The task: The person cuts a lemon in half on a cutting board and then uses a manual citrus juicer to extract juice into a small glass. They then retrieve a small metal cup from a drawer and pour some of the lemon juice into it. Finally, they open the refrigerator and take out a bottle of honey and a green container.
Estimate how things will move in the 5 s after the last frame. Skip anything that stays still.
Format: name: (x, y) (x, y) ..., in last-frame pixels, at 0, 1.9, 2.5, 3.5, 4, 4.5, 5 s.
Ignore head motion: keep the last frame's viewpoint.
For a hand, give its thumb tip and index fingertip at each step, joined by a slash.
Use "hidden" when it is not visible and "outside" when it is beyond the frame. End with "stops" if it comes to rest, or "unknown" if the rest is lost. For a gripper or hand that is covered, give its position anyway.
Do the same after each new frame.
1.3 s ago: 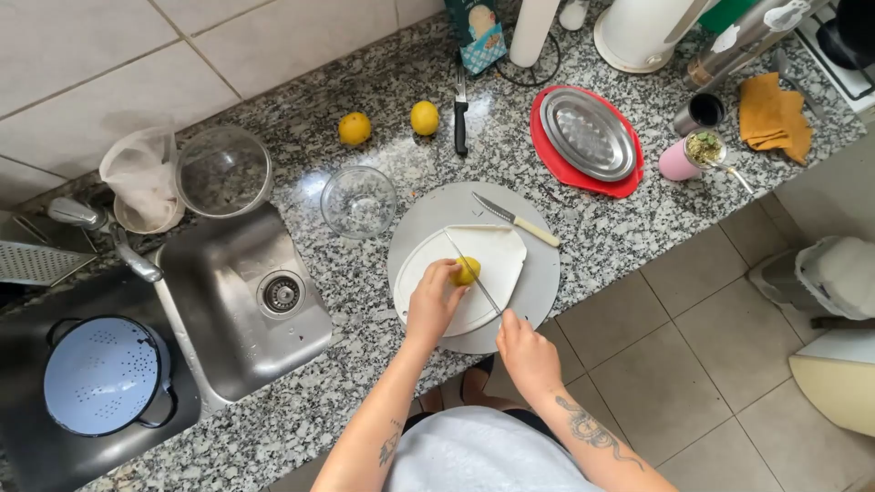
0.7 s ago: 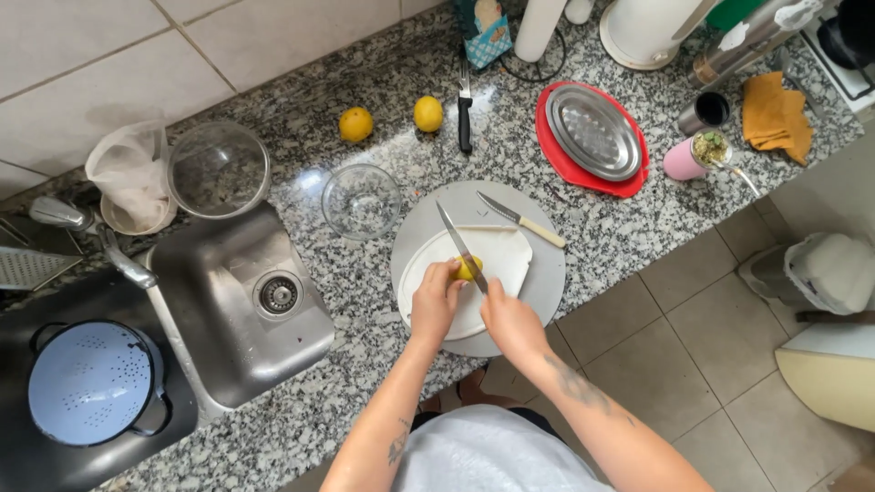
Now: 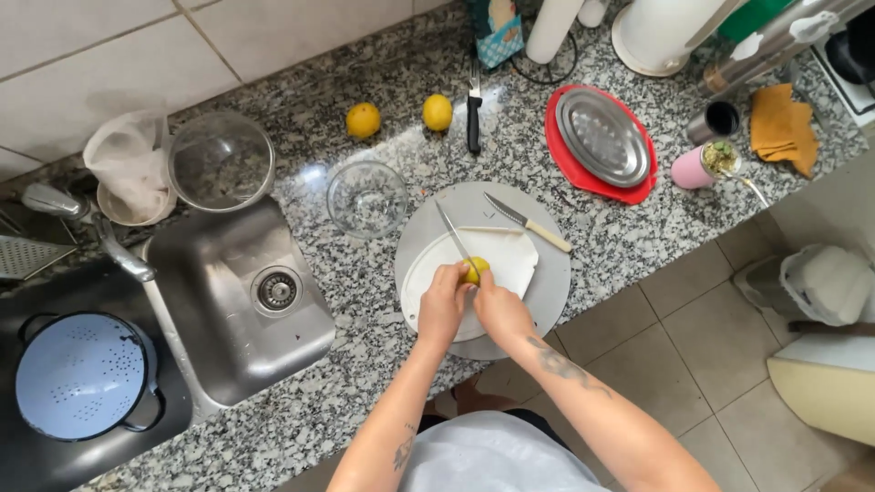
large black-handled knife: (465, 253) hidden hidden hidden hidden hidden (532, 237)
lemon half: (472, 272) (457, 300) hidden hidden hidden hidden (435, 295)
blue and orange citrus juicer: hidden hidden hidden (353, 320) (366, 313) (256, 455) outside
left hand: (474, 281)/(467, 266) outside outside unknown
right hand: (488, 301)/(493, 285) (457, 308)/(448, 301) outside (371, 365)/(371, 348) (348, 319)/(358, 317) (252, 473)/(241, 460) outside

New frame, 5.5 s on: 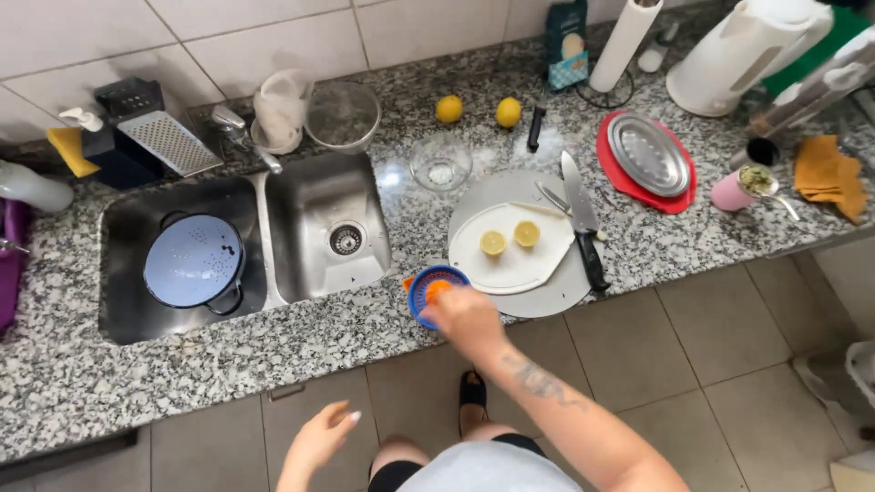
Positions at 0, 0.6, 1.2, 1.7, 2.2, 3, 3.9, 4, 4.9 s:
lemon half: (492, 243) (478, 272) (441, 298) (447, 302) (438, 288) (431, 287) (456, 297) (456, 293) (462, 298)
left hand: (355, 414)/(348, 404) (425, 328)/(425, 265) (417, 323)/(421, 261) (419, 323)/(423, 261) (423, 324)/(424, 262) stops
right hand: (422, 311)/(444, 310) (483, 291)/(462, 253) (438, 315)/(443, 281) (442, 320)/(455, 287) (422, 291)/(444, 277) (405, 291)/(445, 266) (443, 276)/(466, 307) (440, 281)/(472, 296) (448, 283)/(471, 307)

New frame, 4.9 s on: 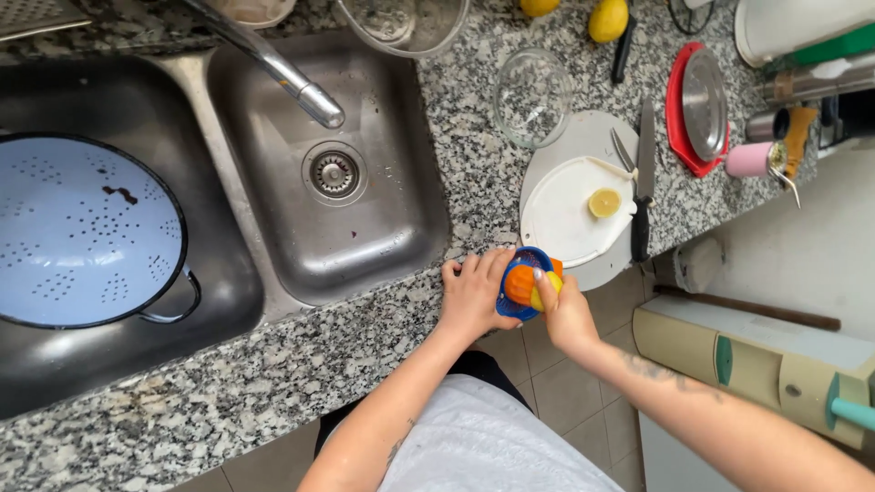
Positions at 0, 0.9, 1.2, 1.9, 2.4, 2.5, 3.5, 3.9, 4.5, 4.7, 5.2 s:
lemon half: (545, 288) (544, 290) (532, 289) (544, 287) (533, 291) (531, 291) (531, 289) (538, 282) (523, 287) (531, 281) (543, 289)
right hand: (534, 273)/(549, 294) (516, 292)/(555, 289) (541, 303)/(548, 279) (531, 271)/(541, 295) (532, 312)/(556, 285) (523, 308)/(555, 284) (524, 305)/(554, 281) (526, 269)/(541, 295) (519, 304)/(549, 279) (510, 291)/(551, 282) (531, 315)/(558, 260)

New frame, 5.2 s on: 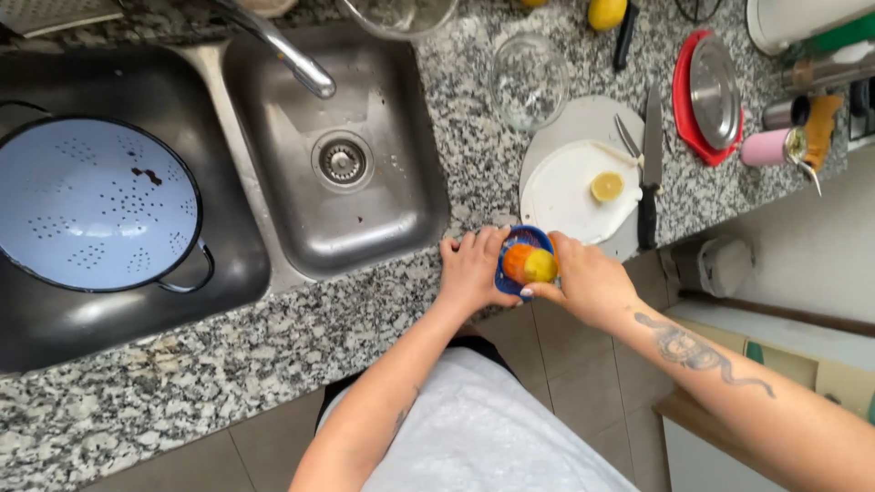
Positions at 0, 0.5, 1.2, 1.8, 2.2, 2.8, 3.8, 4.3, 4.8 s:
lemon half: (540, 267) (532, 267) (541, 271) (531, 262) (537, 270) (532, 263) (528, 260) (533, 266) (523, 265)
right hand: (527, 291)/(556, 239) (528, 286)/(542, 254) (520, 281)/(548, 276) (518, 252)/(549, 255) (526, 290)/(555, 267) (521, 246)/(548, 253) (509, 269)/(546, 259) (541, 290)/(550, 259) (523, 288)/(538, 259)

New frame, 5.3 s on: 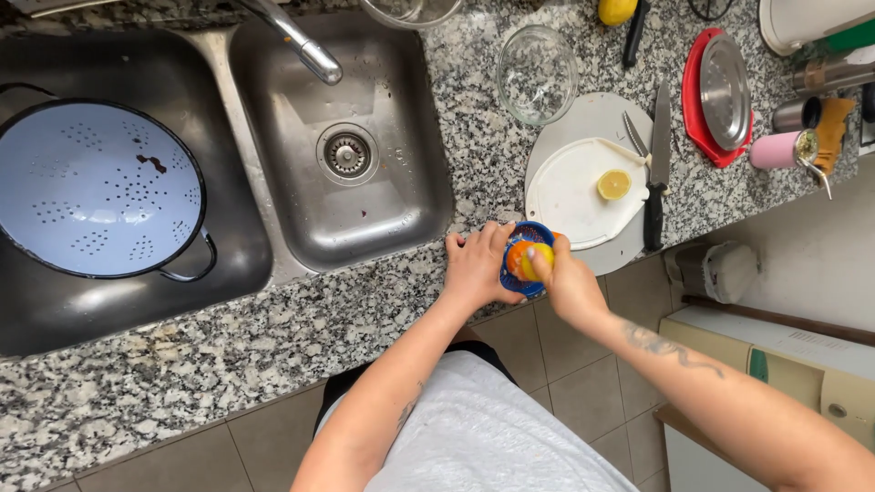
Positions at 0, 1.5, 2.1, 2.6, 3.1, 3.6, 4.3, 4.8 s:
lemon half: (537, 261) (539, 269) (526, 257) (598, 218) (576, 190) stops
lemon half: (612, 184) (612, 184) (612, 184) (612, 184) (612, 184) (584, 257) (546, 259) (542, 264)
right hand: (528, 250)/(551, 258) (533, 290)/(554, 253) (518, 250)/(548, 251) (587, 225)/(610, 209) (606, 208)/(636, 159) (581, 280)/(585, 237) (541, 278)/(555, 242) (544, 285)/(558, 249)

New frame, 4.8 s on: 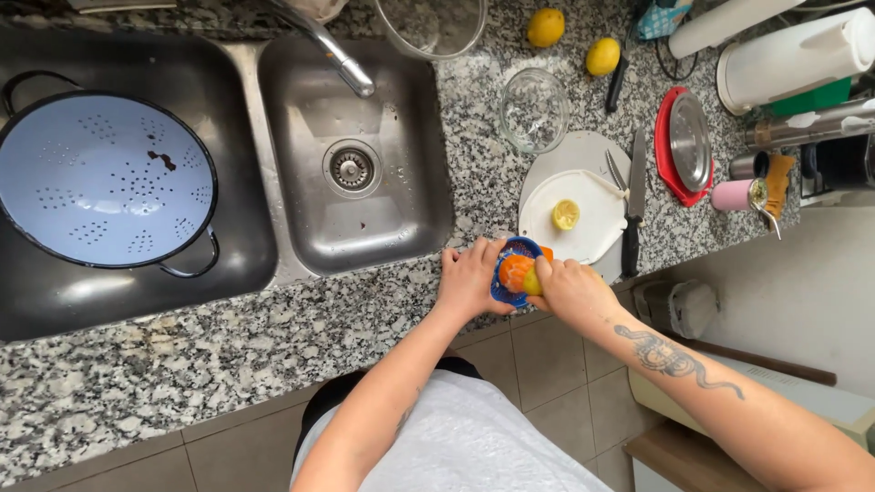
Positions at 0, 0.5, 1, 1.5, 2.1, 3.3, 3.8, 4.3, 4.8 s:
right hand: (535, 300)/(548, 267) (521, 295)/(537, 257) (525, 279)/(534, 252) (519, 293)/(540, 239) (545, 293)/(545, 264) (518, 292)/(547, 272) (539, 246)/(540, 295) (531, 286)/(549, 270) (532, 300)/(540, 272)

